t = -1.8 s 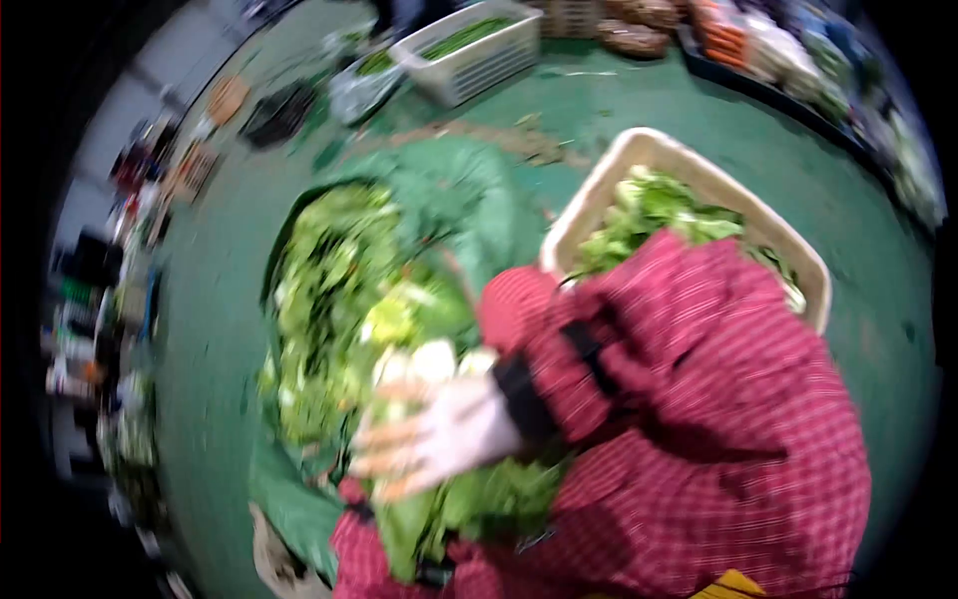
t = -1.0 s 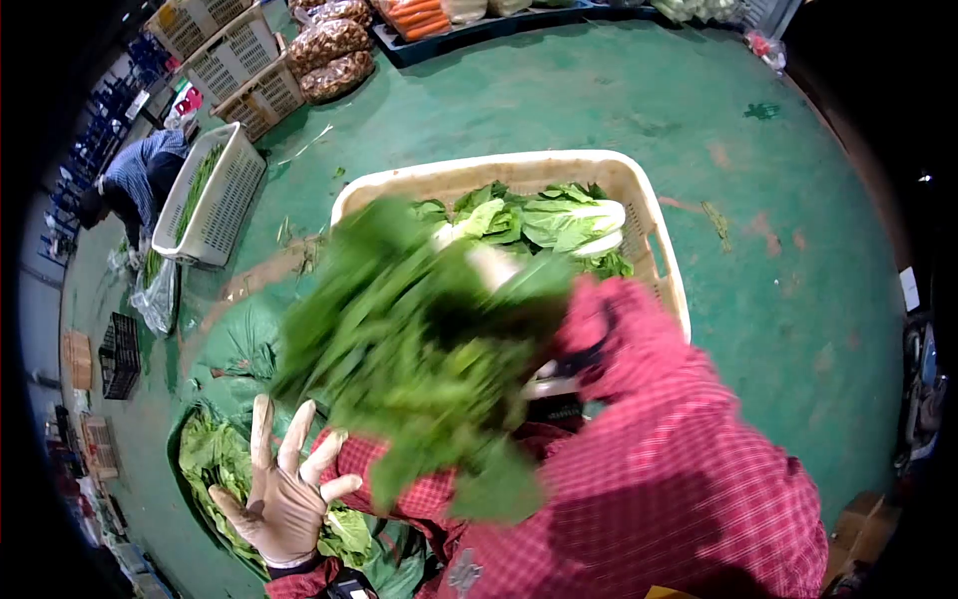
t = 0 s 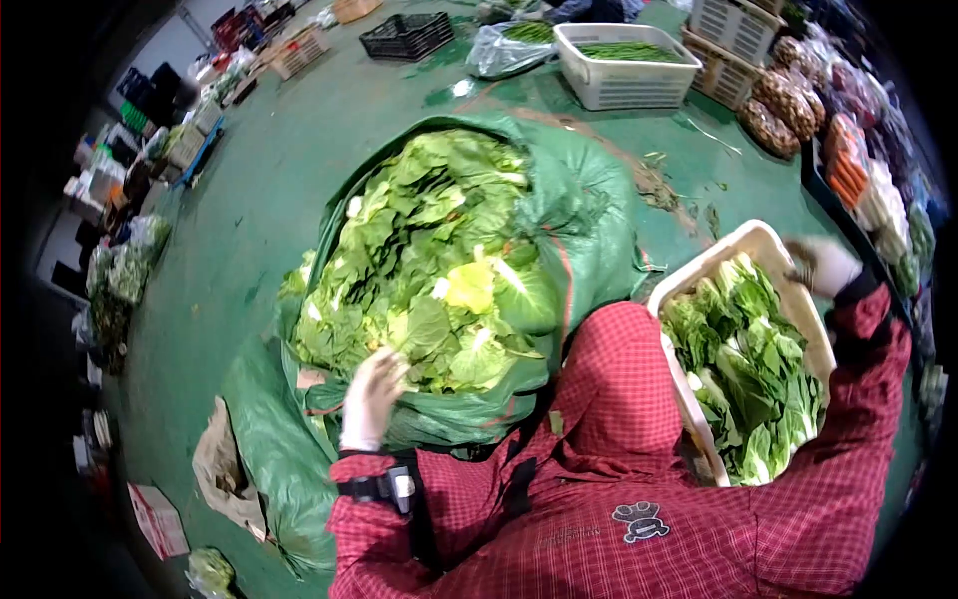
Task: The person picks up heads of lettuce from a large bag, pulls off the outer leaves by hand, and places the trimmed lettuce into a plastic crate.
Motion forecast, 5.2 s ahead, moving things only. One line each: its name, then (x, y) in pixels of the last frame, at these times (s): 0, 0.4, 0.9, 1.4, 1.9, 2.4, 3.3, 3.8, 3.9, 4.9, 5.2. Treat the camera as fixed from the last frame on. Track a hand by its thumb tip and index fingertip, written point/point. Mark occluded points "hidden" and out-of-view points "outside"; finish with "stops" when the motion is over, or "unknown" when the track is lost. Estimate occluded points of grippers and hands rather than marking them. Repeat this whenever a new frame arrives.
head of lettuce: hidden (413, 374) (385, 340) (379, 361) (381, 371) (376, 368) (280, 388) (286, 385) (287, 386) (298, 380) (298, 381)
left hand: (368, 361)/(385, 347) (451, 429)/(435, 419) (401, 365)/(362, 327) (392, 373)/(360, 349) (392, 382)/(369, 357) (395, 376)/(338, 344) (235, 415)/(247, 391) (245, 402)/(255, 378) (248, 402)/(256, 379) (275, 379)/(261, 365) (284, 379)/(260, 362)
right hand: (785, 276)/(783, 240) (416, 326)/(378, 273) (417, 366)/(391, 311) (407, 324)/(386, 321) (418, 303)/(410, 294) (384, 335)/(389, 330) (446, 405)/(415, 393) (364, 336)/(353, 312) (392, 382)/(384, 351) (401, 266)/(401, 227) (404, 352)/(387, 325)

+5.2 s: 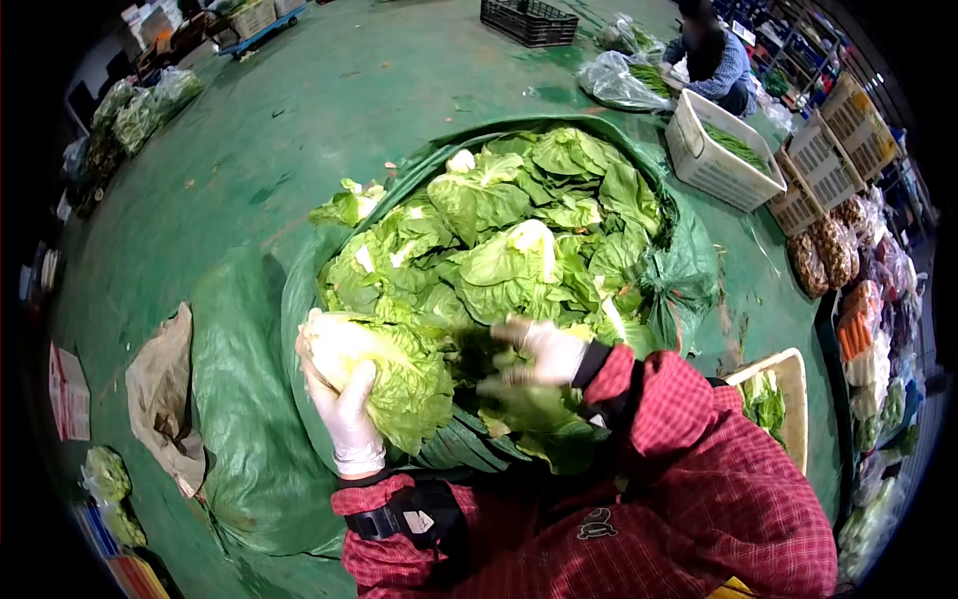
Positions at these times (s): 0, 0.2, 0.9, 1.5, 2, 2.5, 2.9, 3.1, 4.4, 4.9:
head of lettuce: (380, 371) (396, 370) (532, 418) (646, 488) (686, 487) (669, 501) (625, 520) (624, 521) (616, 528) (696, 541)
head of lettuce: (509, 270) (503, 267) (534, 341) (657, 370) (715, 378) (726, 408) (674, 446) (665, 477) (679, 482) (697, 520)
left hand: (362, 364)/(314, 316) (402, 369)/(335, 310) (539, 436)/(542, 384) (644, 495)/(656, 459) (674, 494)/(702, 451) (664, 513)/(686, 468) (620, 509)/(650, 483) (624, 521)/(634, 503) (588, 528)/(634, 467) (708, 377)/(692, 336)
right hand: (512, 367)/(495, 325) (537, 236)/(571, 210) (539, 363)/(546, 307) (649, 404)/(721, 359) (685, 403)/(745, 366) (721, 420)/(755, 366) (702, 519)/(707, 523) (699, 553)/(714, 565) (699, 488)/(673, 421) (719, 509)/(732, 530)

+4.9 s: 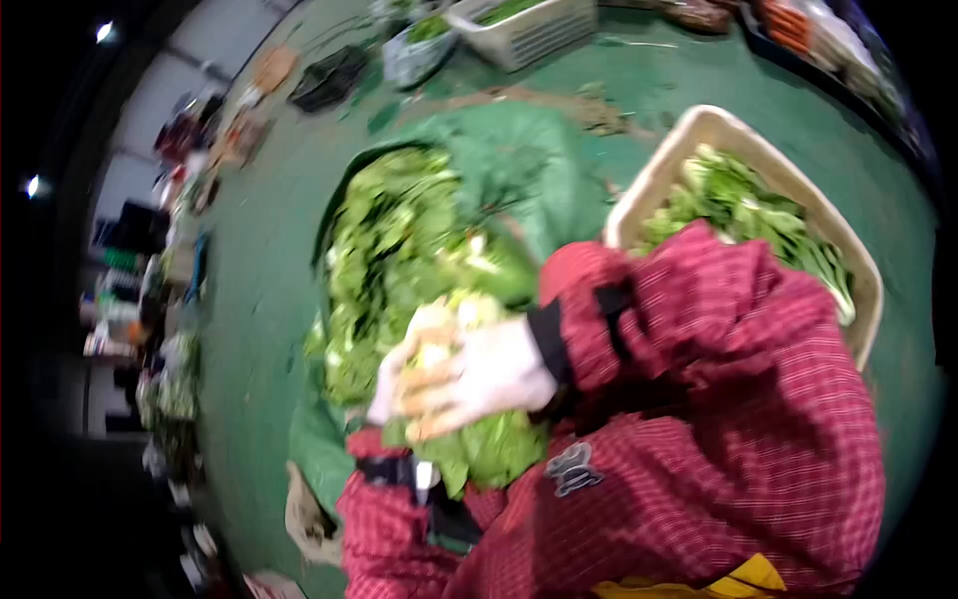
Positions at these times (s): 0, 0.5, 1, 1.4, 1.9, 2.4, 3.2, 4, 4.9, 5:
head of lettuce: (457, 445) (541, 285) (829, 173) (781, 155) (658, 250) (685, 278) hidden hidden hidden hidden
head of lettuce: (494, 419) (554, 345) (873, 174) (818, 148) (687, 220) (661, 223) hidden hidden hidden hidden
head of lettuce: hidden hidden hidden hidden hidden hidden hidden (440, 235) (367, 363) (375, 365)
large green woven bag: (442, 262) (442, 262) (442, 262) (442, 262) (442, 262) (442, 262) (444, 287) (428, 294) (410, 309) (410, 309)
left hand: (346, 341)/(370, 304) (379, 196)/(366, 213) (427, 209)/(474, 205) (393, 266)/(433, 253) (377, 296)/(412, 280) (324, 399)/(346, 373) (462, 408)/(452, 399) (436, 380)/(426, 369) (382, 384)/(351, 364) (385, 383)/(365, 364)
right hand: (494, 405)/(419, 435) (637, 319)/(622, 291) (864, 209)/(862, 203) (810, 184)/(820, 161) (662, 257)/(667, 223) (657, 251)/(676, 216) (484, 190)/(485, 180) (456, 246)/(452, 213) (413, 320)/(441, 340) (409, 315)/(420, 307)

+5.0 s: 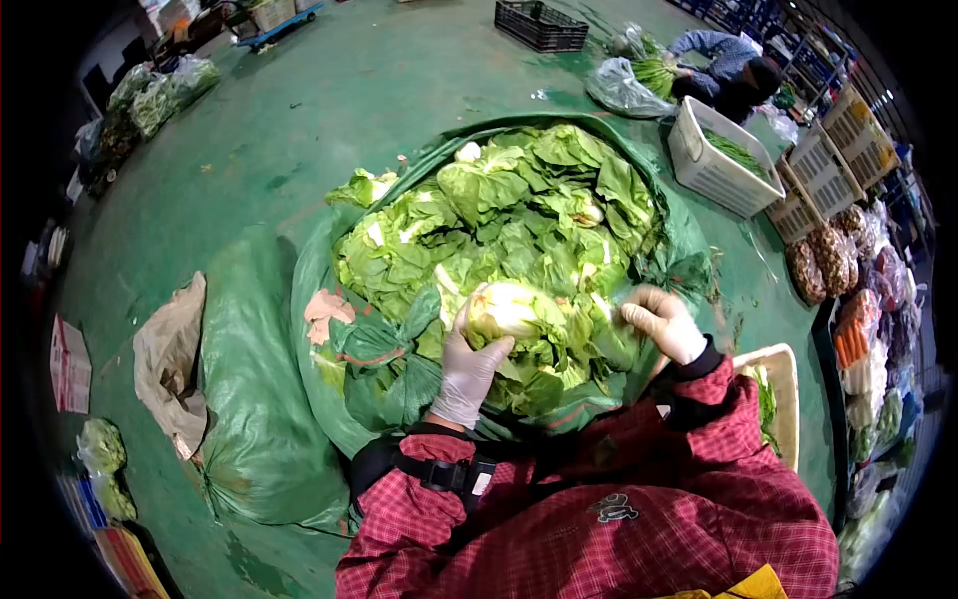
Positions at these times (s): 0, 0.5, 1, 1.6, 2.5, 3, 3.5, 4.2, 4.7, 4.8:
head of lettuce: (512, 314) (588, 336) (461, 309) (382, 312) (416, 303) (522, 359) (505, 392) (497, 375) (506, 374) (506, 385)
head of lettuce: hidden hidden hidden hidden (489, 258) (523, 292) (555, 329) (584, 302) (591, 274) (577, 301)
left hand: (510, 344)/(490, 299) (525, 378)/(531, 362) (420, 293)/(413, 272) (326, 297)/(322, 279) (422, 301)/(399, 265) (535, 379)/(532, 329) (469, 393)/(511, 342) (508, 403)/(512, 334) (513, 394)/(520, 344) (511, 411)/(525, 345)
right hand: (620, 314)/(616, 311) (609, 353)/(584, 307) (512, 289)/(517, 235) (524, 415)/(516, 410) (536, 253)/(525, 219) (545, 277)/(535, 260) (565, 238)/(564, 247) (594, 322)/(581, 235) (619, 284)/(601, 227) (578, 323)/(557, 252)

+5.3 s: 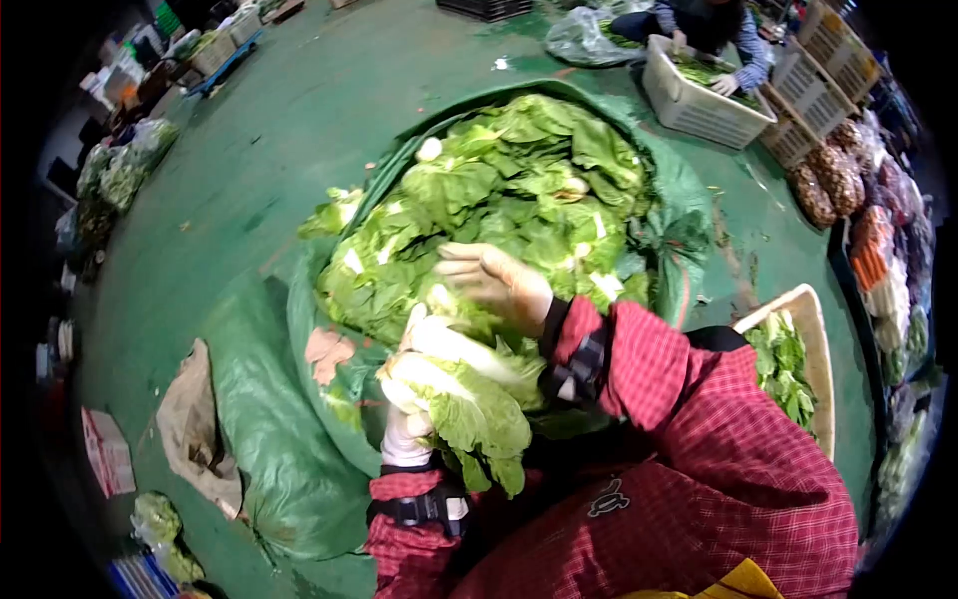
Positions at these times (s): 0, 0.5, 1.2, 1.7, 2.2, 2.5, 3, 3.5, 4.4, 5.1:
head of lettuce: (461, 412) (436, 419) (437, 429) (465, 464) (438, 456) (432, 439) (434, 422) (414, 453) (480, 563) (516, 565)
head of lettuce: (476, 352) (483, 366) (451, 372) (523, 423) (489, 408) (476, 386) (469, 361) (462, 400) (539, 535) (579, 532)
head of lettuce: hidden hidden hidden hidden hidden hidden (540, 313) (595, 305) (595, 508) (636, 501)
loose lettuce leaves: hidden (523, 290) (573, 305) hidden hidden hidden hidden hidden hidden hidden
left hand: (430, 419)/(435, 346) (409, 423)/(409, 361) (436, 461)/(384, 325) (440, 488)/(439, 336) (388, 389)/(435, 352) (369, 386)/(411, 354) (365, 384)/(406, 353) (353, 400)/(393, 358) (519, 487)/(546, 495) (533, 484)/(571, 491)
right hand: (474, 259)/(448, 256) (530, 316)/(533, 307) (639, 288)/(595, 223) (579, 350)/(531, 275) (522, 348)/(494, 304) (544, 413)/(509, 368) (523, 308)/(564, 274) (630, 335)/(606, 265) (688, 509)/(639, 479) (672, 438)/(632, 380)

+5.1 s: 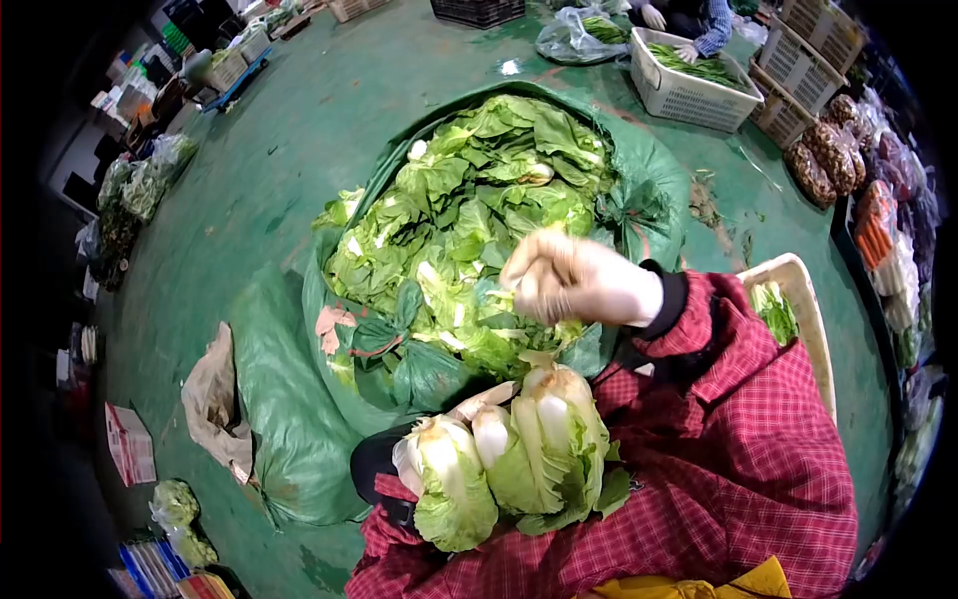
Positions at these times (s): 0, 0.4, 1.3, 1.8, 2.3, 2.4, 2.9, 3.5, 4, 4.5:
head of lettuce: (452, 482) (456, 475) (537, 394) (629, 384) (701, 372) (715, 369) (782, 353) (785, 378) (780, 374) (795, 375)
head of lettuce: (512, 458) (515, 451) (584, 422) (639, 404) (702, 368) (714, 360) (771, 319) hidden hidden hidden
head of lettuce: (569, 434) (580, 449) (662, 376) (717, 375) (746, 396) (761, 382) (830, 329) (822, 366) stops
left hand: (471, 407)/(502, 415) (450, 405)/(488, 409) (596, 360)/(586, 350) (661, 349)/(632, 331) (696, 349)/(663, 324) (705, 353)/(670, 326) (794, 391)/(764, 351) (761, 315)/(752, 270) (550, 292)/(534, 273) (548, 321)/(535, 296)
right hand: (538, 332)/(500, 283) (536, 393)/(516, 392) (583, 390)/(632, 285) (662, 392)/(641, 318) (653, 431)/(666, 392) (662, 448)/(663, 401) (728, 378)/(793, 305) (786, 384)/(799, 355) (776, 387)/(794, 360) (750, 339)/(751, 347)

